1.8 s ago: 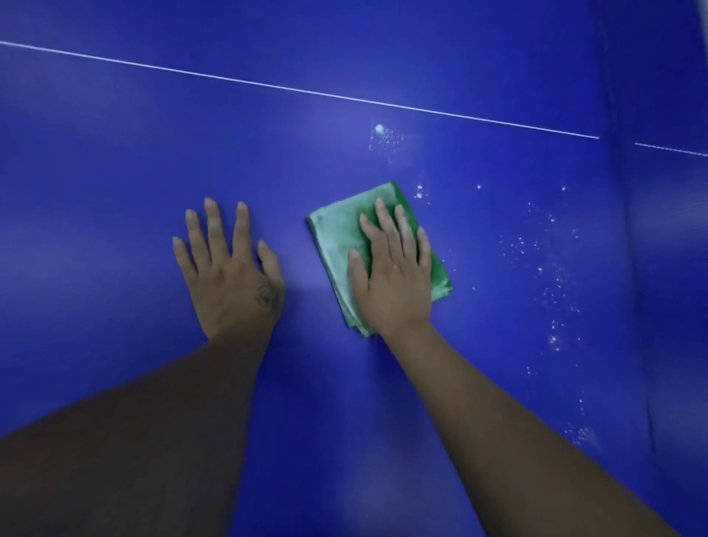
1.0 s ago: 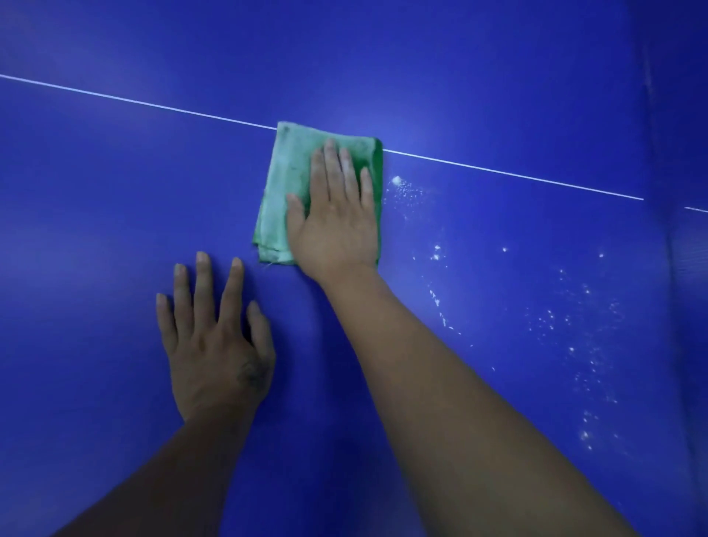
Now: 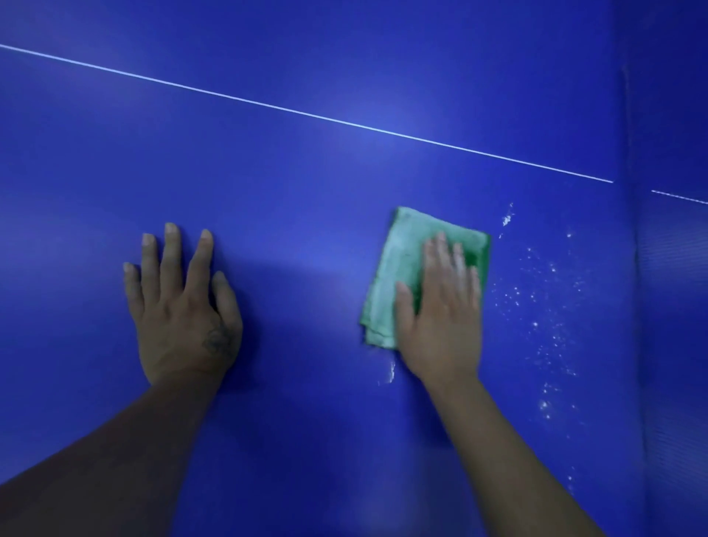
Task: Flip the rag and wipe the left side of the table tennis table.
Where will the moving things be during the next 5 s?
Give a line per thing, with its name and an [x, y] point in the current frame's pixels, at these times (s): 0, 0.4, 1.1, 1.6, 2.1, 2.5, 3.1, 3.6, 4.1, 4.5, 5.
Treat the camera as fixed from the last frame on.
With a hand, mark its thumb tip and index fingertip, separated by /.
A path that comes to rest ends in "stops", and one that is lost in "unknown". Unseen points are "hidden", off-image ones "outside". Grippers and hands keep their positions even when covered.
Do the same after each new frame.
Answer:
folded green rag: [426, 285] [367, 305] [443, 436] [482, 304] [483, 189] [540, 241] [538, 196] [575, 269] [562, 217] [586, 327] [583, 327]
left hand: [208, 274]/[190, 233] [210, 273]/[193, 232] [327, 275]/[298, 233] [341, 274]/[324, 235] [343, 275]/[324, 236] [341, 274]/[324, 236] [336, 274]/[324, 237] stops
right hand: [409, 283]/[439, 244] [350, 296]/[389, 261] [417, 437]/[438, 383] [460, 310]/[477, 262] [464, 188]/[493, 147] [523, 245]/[547, 206] [525, 207]/[536, 152] [561, 257]/[609, 238] [547, 214]/[586, 183] [573, 317]/[624, 311] [570, 302]/[619, 321]

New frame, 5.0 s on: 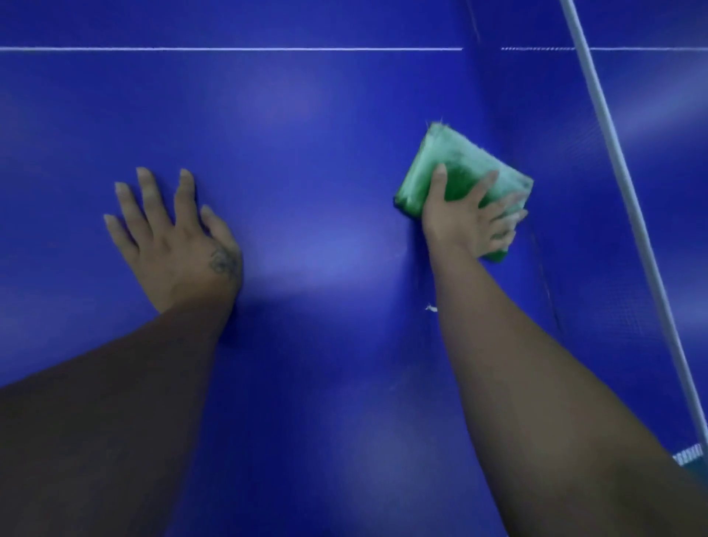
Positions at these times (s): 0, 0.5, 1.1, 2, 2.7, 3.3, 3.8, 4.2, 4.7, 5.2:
folded green rag: [464, 190] [397, 345] [490, 243] [495, 264] [404, 323] [418, 399] [516, 337] [488, 482] [488, 410] [465, 500]
left hand: [197, 209]/[169, 173] [205, 218]/[173, 179] [300, 364]/[268, 322] [300, 361]/[267, 324] [282, 366]/[270, 324] [281, 364]/[270, 325] [291, 367]/[269, 328] [293, 371]/[269, 328] stops
right hand: [441, 168]/[494, 175] [373, 359]/[405, 300] [468, 246]/[504, 208] [471, 265]/[510, 228] [371, 343]/[409, 281] [401, 429]/[401, 355] [490, 343]/[528, 299] [458, 491]/[503, 437] [462, 421]/[500, 366] [433, 498]/[490, 466]

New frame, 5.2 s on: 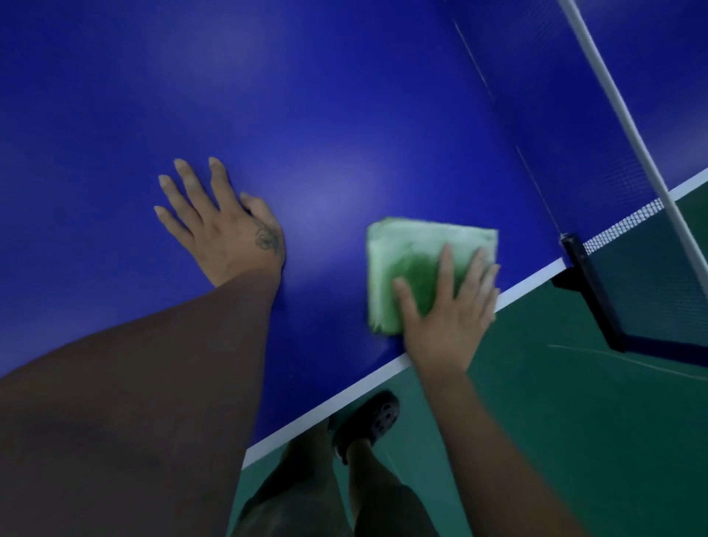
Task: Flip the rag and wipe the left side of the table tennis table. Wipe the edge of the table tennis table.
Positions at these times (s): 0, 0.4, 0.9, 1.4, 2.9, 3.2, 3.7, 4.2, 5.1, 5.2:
folded green rag: [431, 277] [441, 275] [382, 345] [403, 304] [610, 461] outside outside outside [655, 229] [645, 228]
left hand: [240, 197]/[203, 162] [236, 200]/[223, 170] [221, 319]/[215, 279] [220, 329]/[211, 291] [602, 464]/[603, 385] outside outside outside [671, 144]/[683, 125] [670, 144]/[681, 125]
right hand: [401, 280]/[451, 247] [415, 274]/[459, 237] [369, 371]/[384, 311] [353, 320]/[411, 265] [615, 493]/[640, 435] outside outside outside [655, 223]/[654, 232] [652, 215]/[646, 231]

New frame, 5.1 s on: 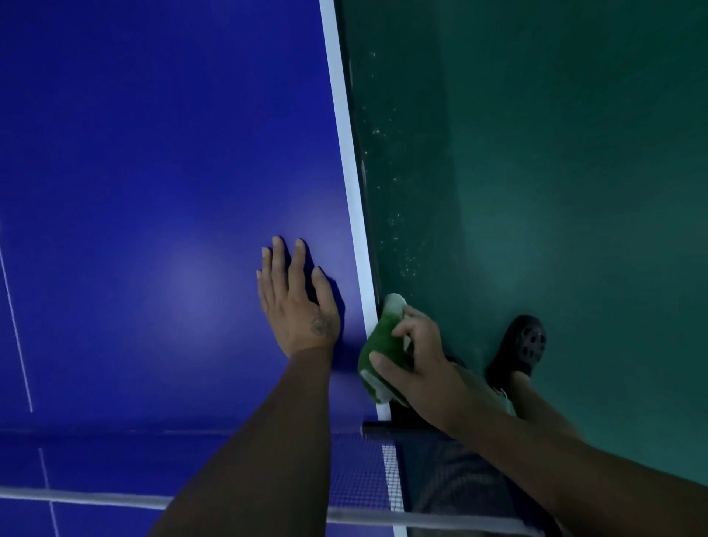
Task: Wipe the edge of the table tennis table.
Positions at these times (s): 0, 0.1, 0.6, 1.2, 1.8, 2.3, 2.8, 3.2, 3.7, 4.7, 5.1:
folded green rag: [387, 350] [384, 352] [373, 344] [350, 188] [359, 251] [370, 296] [353, 178] [364, 239] [348, 139] [328, 4] [334, 48]
left hand: [309, 270]/[294, 244] [308, 270]/[294, 244] [303, 273]/[295, 245] [302, 273]/[294, 244] [301, 274]/[296, 244] [302, 271]/[295, 244] [303, 267]/[293, 242] [293, 179]/[258, 162] [262, 23]/[225, 16] [258, 36]/[226, 24] [260, 39]/[227, 23]
right hand: [377, 361]/[393, 341] [367, 367]/[398, 310] [358, 333]/[398, 295] [335, 156]/[364, 159] [341, 223]/[370, 210] [346, 293]/[386, 255] [328, 151]/[364, 147] [343, 222]/[377, 209] [329, 105]/[363, 119] outside [308, 19]/[357, 31]

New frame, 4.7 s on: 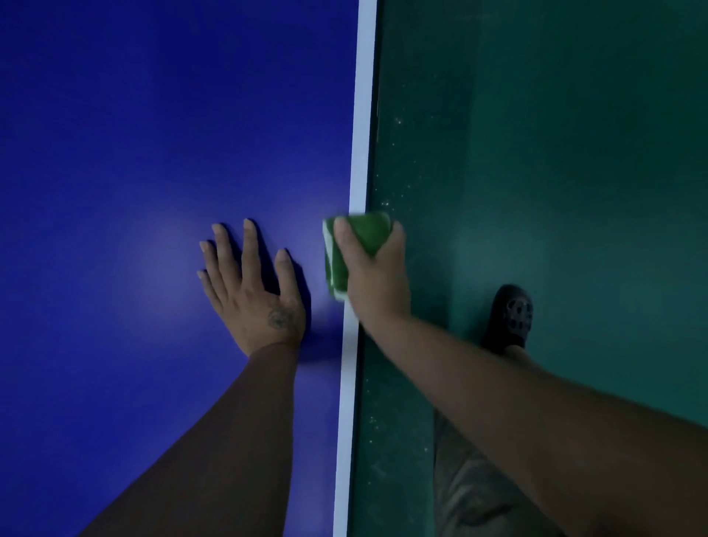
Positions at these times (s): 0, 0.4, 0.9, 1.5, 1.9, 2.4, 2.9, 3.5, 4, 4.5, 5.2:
folded green rag: [357, 252] [355, 296] [358, 154] [359, 270] [361, 176] [369, 32] outside [370, 66] outside outside outside
left hand: [274, 253]/[239, 227] [276, 253]/[240, 225] [275, 254]/[241, 224] outside outside outside outside outside outside outside outside
right hand: [333, 218]/[366, 217] [332, 284]/[384, 255] [343, 111]/[381, 125] [346, 263]/[382, 225] [345, 151]/[384, 152] outside/[397, 16] outside [352, 23]/[392, 48] outside outside outside

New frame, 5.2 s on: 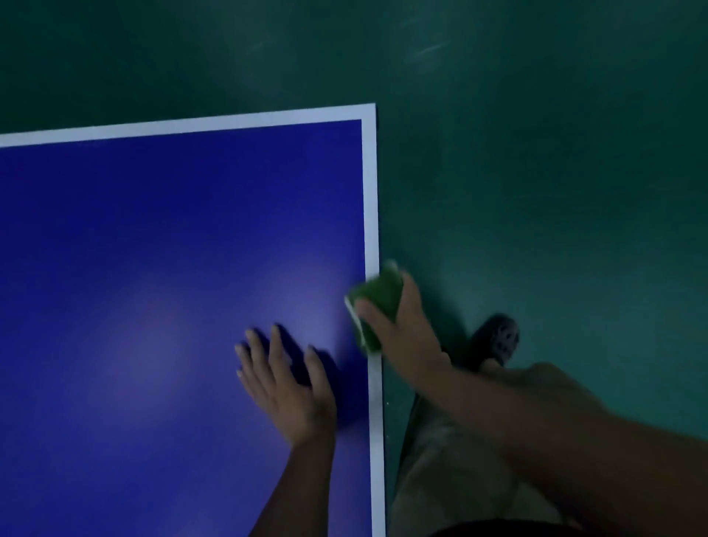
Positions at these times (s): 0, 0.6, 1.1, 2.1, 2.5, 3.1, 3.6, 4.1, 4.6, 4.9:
folded green rag: [375, 308] [372, 254] [372, 139] [376, 123] [363, 122] [231, 138] [311, 120] [255, 126] [197, 136] [243, 111]
left hand: [305, 350]/[272, 329] [267, 161]/[226, 152] [265, 164]/[227, 153] [260, 169]/[227, 154] [241, 179]/[197, 182] [230, 190]/[192, 207] [128, 179]/[102, 213] stops
right hand: [354, 301]/[389, 267] [356, 229]/[385, 225] [356, 115]/[385, 115] [357, 83]/[375, 114] [337, 123]/[346, 112] [193, 133]/[220, 126] [282, 113]/[298, 117] [231, 126]/[242, 120] [154, 133]/[190, 130] [219, 117]/[238, 112]

